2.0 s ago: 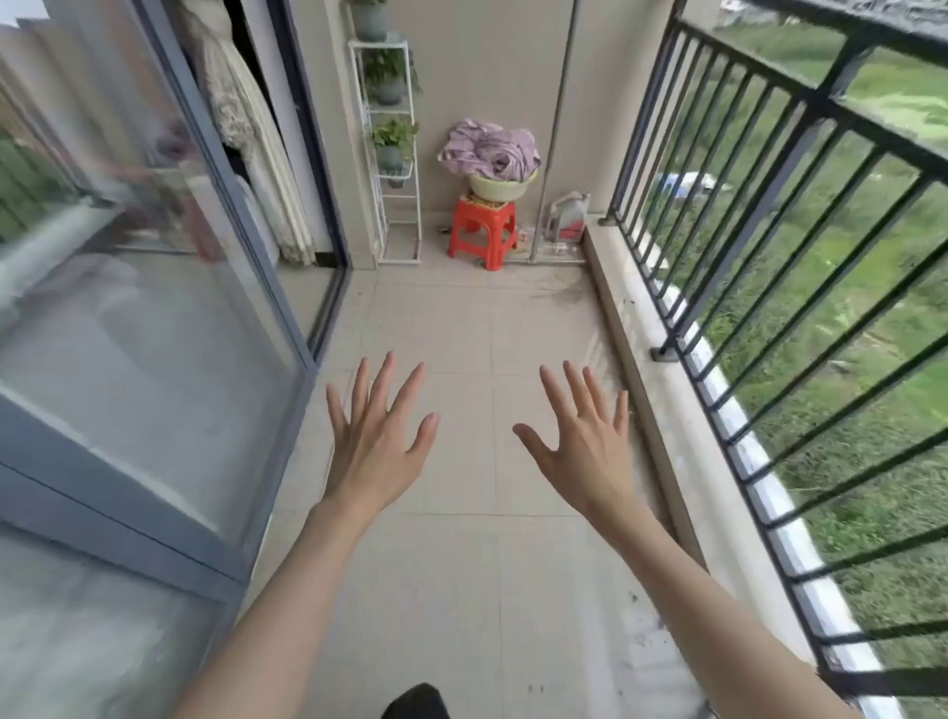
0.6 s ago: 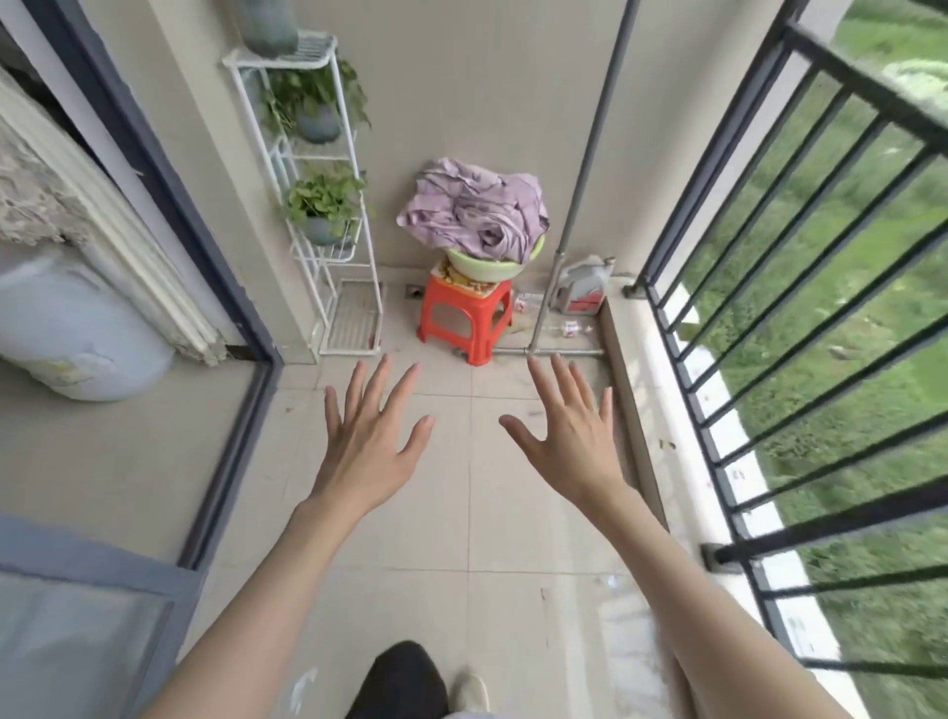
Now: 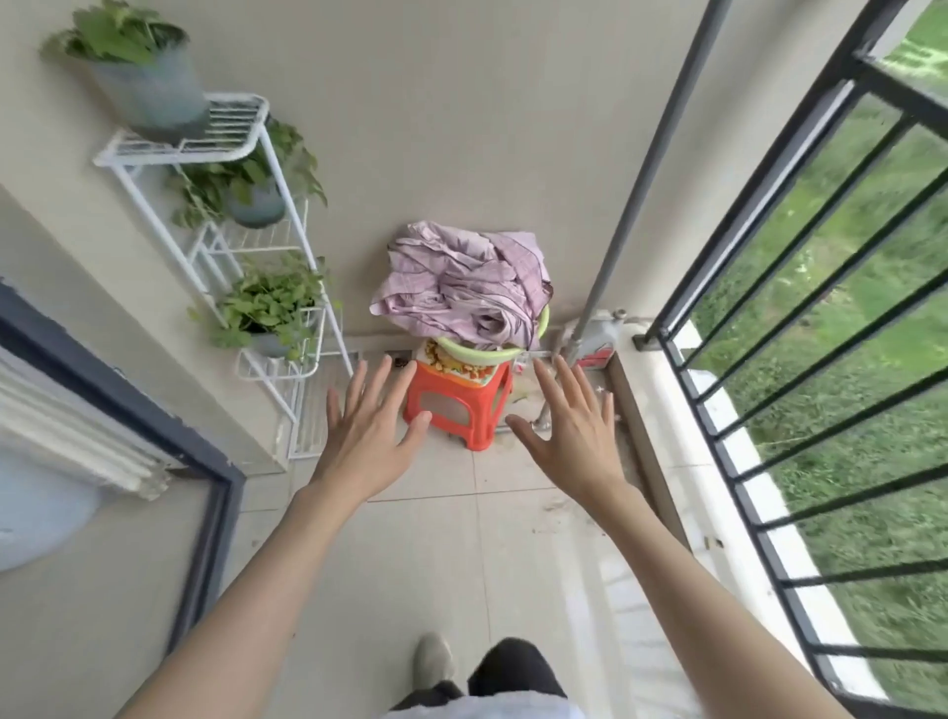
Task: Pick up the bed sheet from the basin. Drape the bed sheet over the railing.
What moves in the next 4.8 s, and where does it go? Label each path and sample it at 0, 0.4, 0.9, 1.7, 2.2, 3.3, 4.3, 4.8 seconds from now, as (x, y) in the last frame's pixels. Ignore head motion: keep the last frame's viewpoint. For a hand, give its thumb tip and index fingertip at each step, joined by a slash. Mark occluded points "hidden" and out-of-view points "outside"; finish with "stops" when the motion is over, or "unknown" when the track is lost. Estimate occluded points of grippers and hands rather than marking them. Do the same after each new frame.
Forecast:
pink floral bed sheet: (465, 285) (465, 285) (465, 285) (465, 274) (468, 266) (463, 181) outside outside
left hand: (426, 408)/(409, 357) (463, 312)/(454, 285) (486, 285)/(473, 287) (492, 295)/(487, 301) (467, 260)/(463, 269) (440, 79)/(445, 96) outside outside
right hand: (509, 412)/(539, 354) (514, 308)/(536, 276) (514, 288)/(530, 274) (518, 307)/(515, 307) (491, 265)/(498, 268) (465, 92)/(473, 105) outside outside

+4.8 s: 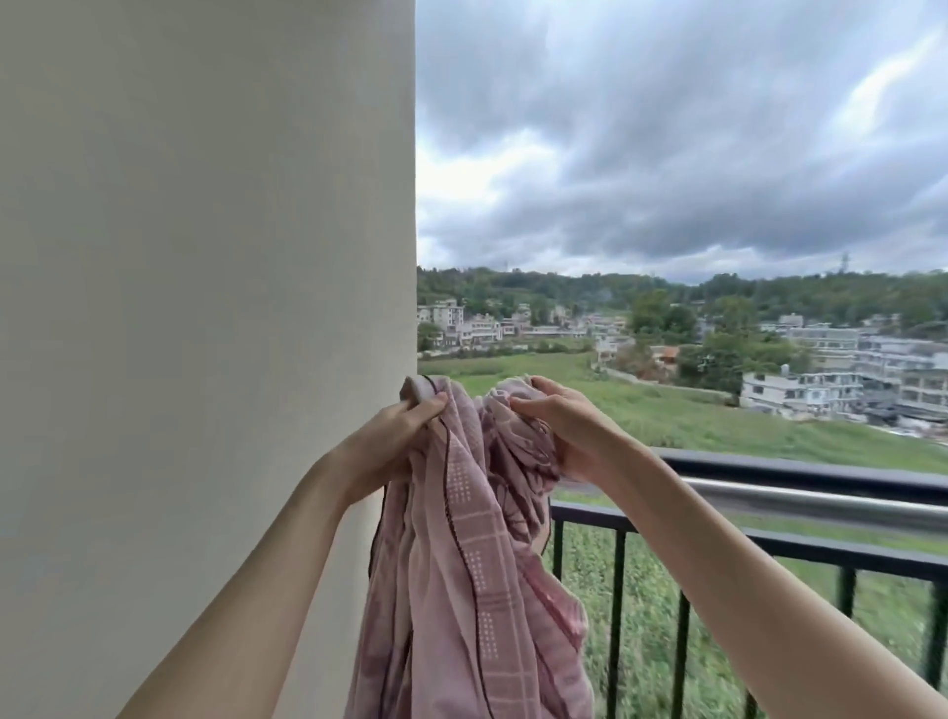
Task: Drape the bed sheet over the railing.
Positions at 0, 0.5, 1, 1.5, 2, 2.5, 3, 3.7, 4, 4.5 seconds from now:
pink floral bed sheet: (471, 556) (544, 583) (562, 650) (557, 707) outside outside outside outside outside outside
left hand: (452, 397)/(461, 417) (538, 433)/(507, 475) (520, 524)/(512, 492) outside outside outside outside outside outside outside
right hand: (505, 407)/(505, 392) (616, 424)/(616, 419) (612, 572)/(605, 553) (590, 705)/(560, 641) outside/(538, 718) outside outside outside outside outside

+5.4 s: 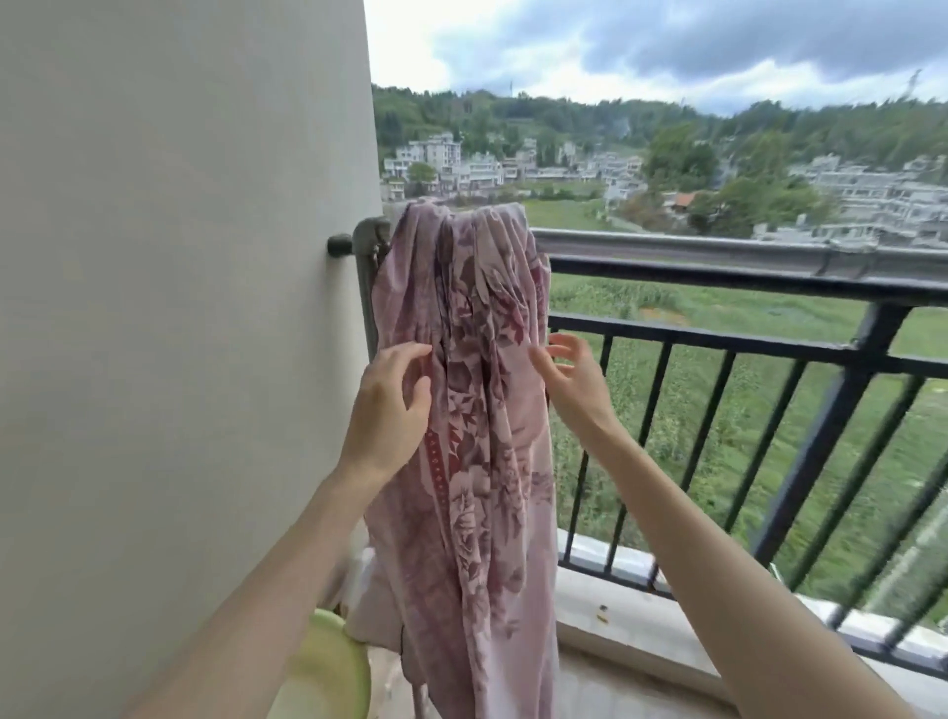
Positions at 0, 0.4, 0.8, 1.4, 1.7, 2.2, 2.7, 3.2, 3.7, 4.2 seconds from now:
pink floral bed sheet: (467, 445) (450, 373) (447, 364) (502, 343) (529, 360) (574, 358) (582, 375) (629, 367) (650, 377) (669, 364)
left hand: (423, 375)/(429, 344) (443, 246)/(454, 206) (446, 246)/(451, 214) (443, 239)/(451, 213) (475, 232)/(476, 210) (581, 239)/(575, 218) (617, 237)/(608, 214) (721, 252)/(719, 218) (722, 247)/(714, 226) outside/(934, 330)
right hand: (524, 345)/(544, 335) (497, 237)/(509, 263) (475, 246)/(492, 275) (653, 165)/(661, 182) (711, 226)/(638, 252) (792, 176)/(759, 219) (791, 291)/(751, 286) (927, 170)/(898, 193) outside/(891, 323) outside/(900, 303)

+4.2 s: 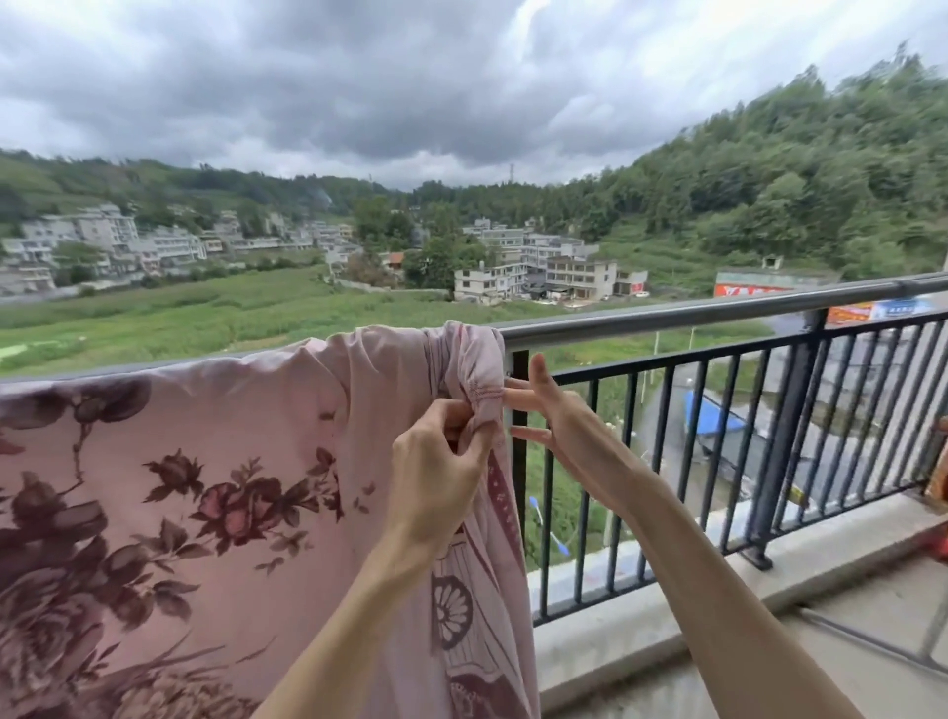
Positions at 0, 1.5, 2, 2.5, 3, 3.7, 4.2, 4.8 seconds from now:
pink floral bed sheet: (267, 534) (165, 580) (273, 506) (569, 421) (717, 378) (845, 357) (875, 351) (852, 354)
left hand: (505, 423)/(491, 412) (497, 334)/(496, 348) (608, 278)/(608, 290) (863, 278)/(849, 278) outside outside outside outside
right hand: (529, 357)/(467, 390) (486, 334)/(470, 316) (584, 280)/(580, 284) (843, 278)/(840, 284) outside outside outside outside

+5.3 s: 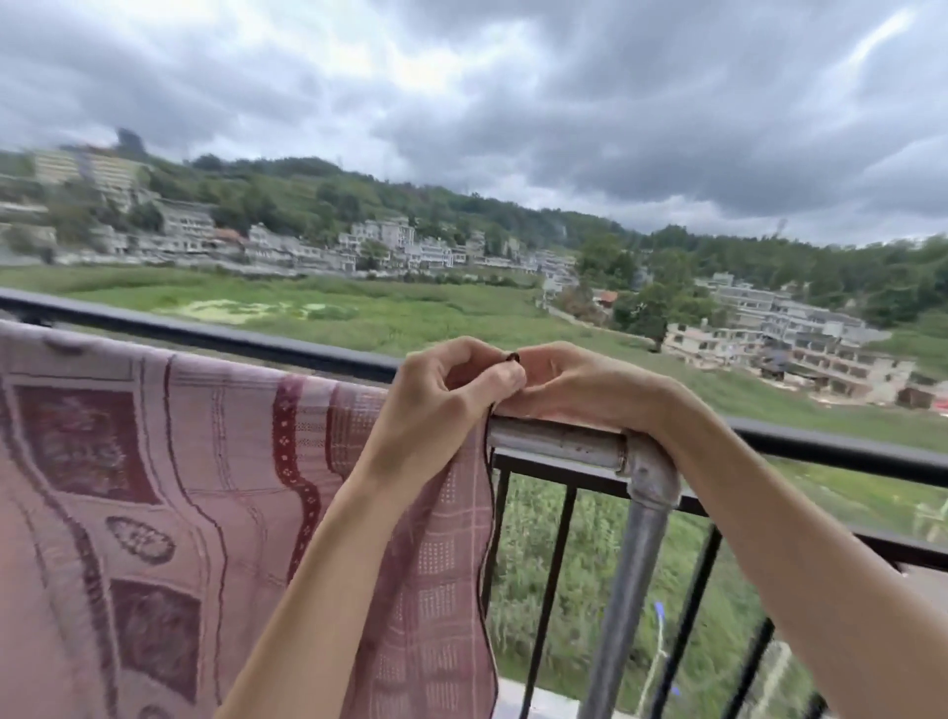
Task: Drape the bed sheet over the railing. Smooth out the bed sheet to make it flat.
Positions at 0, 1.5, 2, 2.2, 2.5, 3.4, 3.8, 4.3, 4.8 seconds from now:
pink floral bed sheet: (193, 519) (585, 599) (561, 646) (538, 637) (175, 464) stops
left hand: (528, 364)/(528, 372) (663, 466)/(677, 453) (638, 559)/(652, 523) (638, 591)/(653, 585) outside/(584, 679) unknown
right hand: (490, 409)/(474, 403) (661, 426)/(679, 417) (652, 444)/(652, 440) (639, 517)/(648, 520) (656, 694)/(642, 695) outside outside outside outside

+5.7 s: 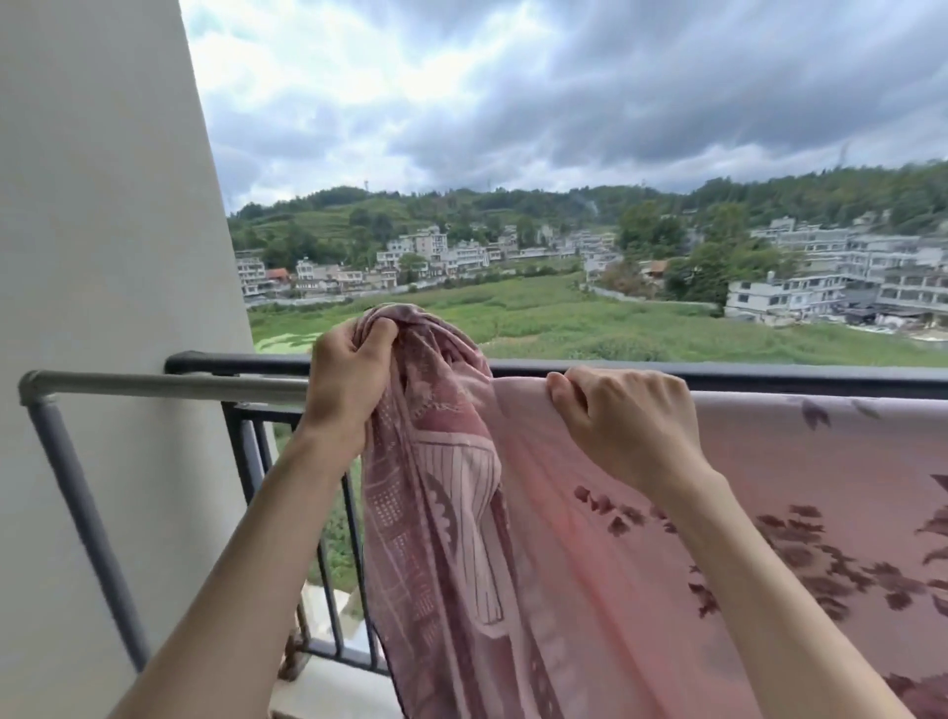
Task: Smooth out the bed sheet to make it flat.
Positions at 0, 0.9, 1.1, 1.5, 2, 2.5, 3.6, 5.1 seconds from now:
pink floral bed sheet: (667, 556) (551, 595) (508, 553) (428, 532) (256, 539) (193, 515) (203, 466) (194, 542)
left hand: (391, 312)/(401, 334) (338, 401)/(348, 411) (257, 342)/(262, 333) (251, 413)/(262, 412) (149, 423)/(154, 423) (86, 406)/(106, 409) (17, 335)/(22, 357) (32, 494)/(52, 483)
right hand: (553, 369)/(575, 400) (402, 390)/(419, 366) (410, 396)/(430, 364) (338, 385)/(372, 370) (217, 384)/(265, 370) (129, 373)/(202, 353) (42, 342)/(87, 339) (79, 521)/(85, 496)

